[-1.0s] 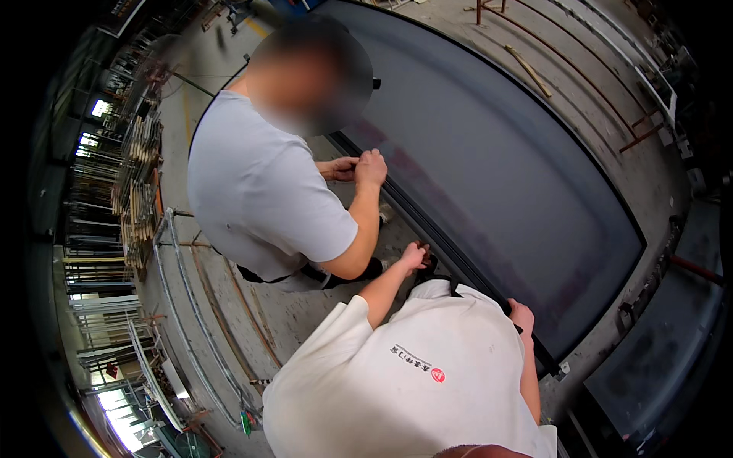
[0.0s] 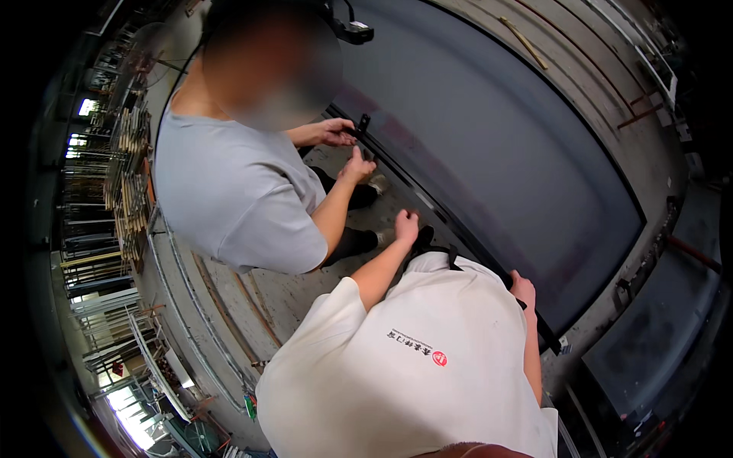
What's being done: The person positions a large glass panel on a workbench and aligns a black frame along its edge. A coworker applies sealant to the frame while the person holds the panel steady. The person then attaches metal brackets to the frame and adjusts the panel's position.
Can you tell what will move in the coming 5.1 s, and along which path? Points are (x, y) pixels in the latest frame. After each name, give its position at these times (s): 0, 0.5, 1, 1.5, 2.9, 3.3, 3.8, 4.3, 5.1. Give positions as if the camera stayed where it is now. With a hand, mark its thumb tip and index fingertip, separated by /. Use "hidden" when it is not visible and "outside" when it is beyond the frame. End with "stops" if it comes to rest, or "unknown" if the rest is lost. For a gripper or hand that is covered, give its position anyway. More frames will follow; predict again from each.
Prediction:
long black frame bar: (415, 189) (411, 182) (389, 181) (430, 234) (448, 251) (449, 252) (433, 228) (398, 203) (399, 200)
left hand: (415, 210)/(414, 213) (425, 188)/(431, 192) (420, 200)/(424, 205) (393, 189)/(402, 198) (408, 186)/(404, 194) (408, 184)/(402, 194) (416, 201)/(413, 209) (436, 217)/(430, 224) (444, 216)/(433, 222)
right hand: (505, 285)/(511, 277) (505, 296)/(516, 281) (540, 360)/(530, 353) (524, 343)/(519, 337) (520, 330)/(511, 325) (521, 328)/(512, 324) (518, 333)/(508, 325) (523, 345)/(512, 337) (537, 350)/(523, 341)

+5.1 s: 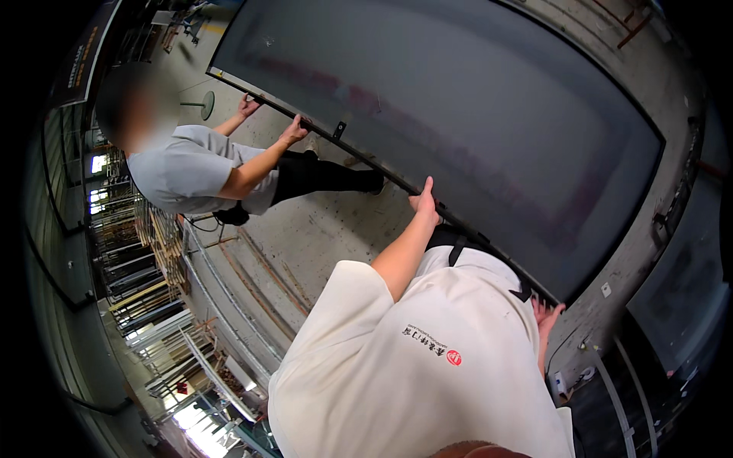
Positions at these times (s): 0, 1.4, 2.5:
right hand: (565, 305)/(551, 296) (567, 277)/(575, 278) (571, 277)/(576, 276)

